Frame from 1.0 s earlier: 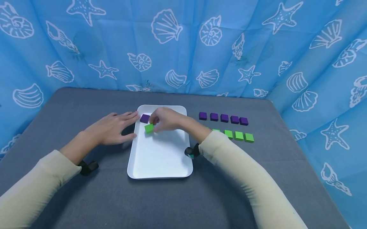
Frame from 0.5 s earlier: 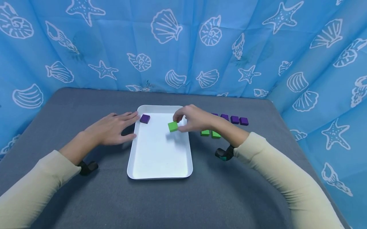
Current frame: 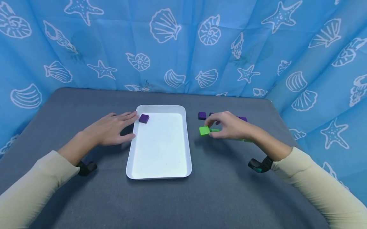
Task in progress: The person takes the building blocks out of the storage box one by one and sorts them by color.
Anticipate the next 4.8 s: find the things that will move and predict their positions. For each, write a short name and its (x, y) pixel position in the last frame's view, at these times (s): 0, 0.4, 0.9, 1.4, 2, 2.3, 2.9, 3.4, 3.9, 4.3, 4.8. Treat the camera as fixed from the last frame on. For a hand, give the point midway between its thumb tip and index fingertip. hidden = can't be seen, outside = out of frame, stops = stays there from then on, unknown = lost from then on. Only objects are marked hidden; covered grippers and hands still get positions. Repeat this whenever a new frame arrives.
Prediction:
green block: (204, 130) (230, 132) (254, 135) (260, 137) stops
right hand: (211, 131) (237, 132) (261, 135) (267, 138) (261, 134) (250, 119) (206, 99) (174, 104) (158, 115) (150, 119) (149, 118)

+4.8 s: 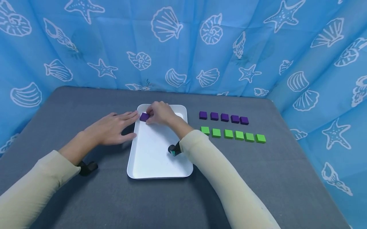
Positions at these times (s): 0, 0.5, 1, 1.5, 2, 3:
purple block: (144, 117) (147, 118) (163, 111) (201, 102) (235, 108) hidden
right hand: (150, 117) (152, 117) (168, 111) (206, 102) (241, 107) unknown

